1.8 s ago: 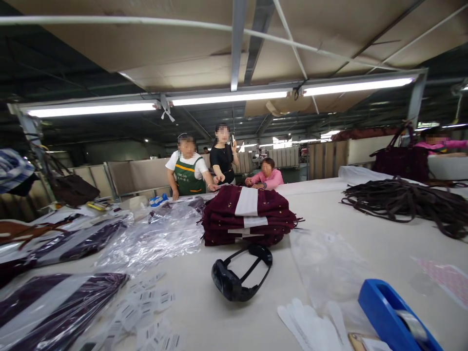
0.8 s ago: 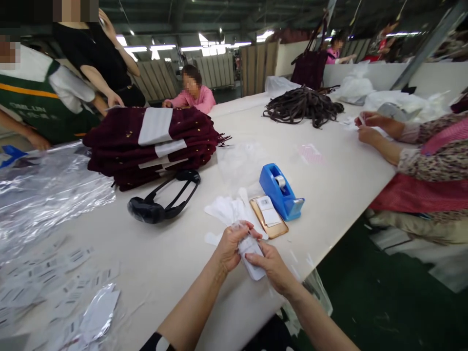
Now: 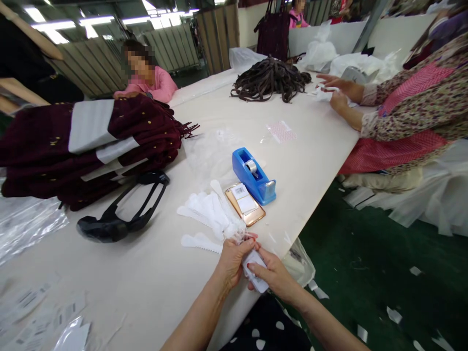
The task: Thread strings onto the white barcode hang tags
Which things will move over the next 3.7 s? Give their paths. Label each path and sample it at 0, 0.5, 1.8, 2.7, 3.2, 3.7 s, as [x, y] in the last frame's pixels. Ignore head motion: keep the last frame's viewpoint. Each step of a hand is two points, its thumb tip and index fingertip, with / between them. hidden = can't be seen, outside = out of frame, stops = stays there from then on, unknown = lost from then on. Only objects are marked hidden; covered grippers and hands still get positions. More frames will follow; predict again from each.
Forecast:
stack of white barcode hang tags: [255, 270] [268, 252] [200, 283] [212, 256] [207, 250] [205, 252]
left hand: [257, 241]/[254, 236] [224, 195]/[223, 193] [198, 255]/[208, 253] [213, 236]/[213, 234] [201, 227]/[206, 231] [205, 249]/[201, 244]
right hand: [248, 263]/[245, 254] [265, 247]/[263, 247] [206, 326]/[191, 240] [204, 292]/[211, 216] [210, 257]/[201, 251] [214, 258]/[207, 255]

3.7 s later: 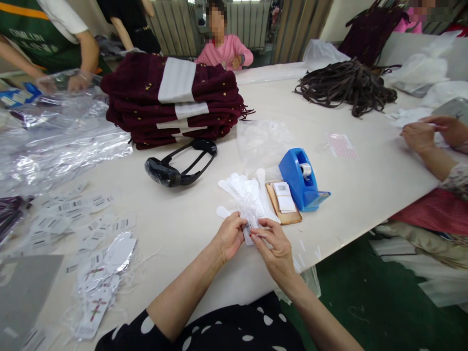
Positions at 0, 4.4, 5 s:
stack of white barcode hang tags: [249, 228] [219, 227] [207, 245]
thin yellow rubber band: hidden [301, 139] [230, 227]
left hand: [249, 225]/[245, 219] [218, 223]/[216, 214] [209, 238]/[206, 233]
right hand: [256, 237]/[250, 231] [305, 139]/[305, 143] [233, 224]/[238, 225]

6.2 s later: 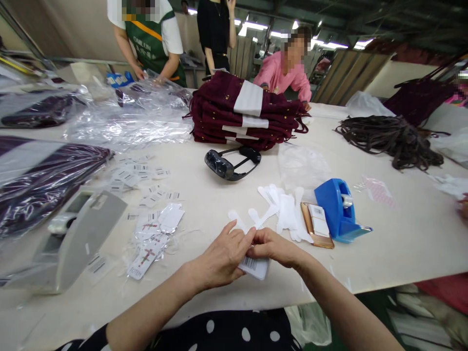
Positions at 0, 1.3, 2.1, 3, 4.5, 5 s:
stack of white barcode hang tags: [254, 264] [237, 229] [242, 238] [234, 238] [234, 238] [231, 251]
thin yellow rubber band: hidden [245, 234] [248, 247] [263, 263] hidden hidden
left hand: [248, 267]/[259, 232] [245, 241]/[247, 229] [248, 252]/[251, 249] [243, 250]/[237, 247] [240, 258]/[232, 239] unknown
right hand: [247, 255]/[240, 254] [254, 238]/[254, 230] [251, 241]/[252, 238] [260, 259]/[246, 248] [242, 262]/[236, 278] unknown

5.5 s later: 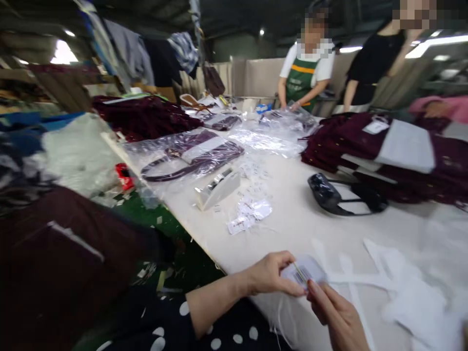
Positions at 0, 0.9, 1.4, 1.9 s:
stack of white barcode hang tags: [303, 273] [305, 261] [311, 271] [326, 295]
left hand: [307, 300]/[302, 275] [314, 268]/[305, 259] [316, 278]/[309, 263] [315, 294]/[332, 303]
right hand: [310, 287]/[311, 309] [367, 304]/[361, 306] [345, 292]/[346, 278] [323, 303]/[324, 281]

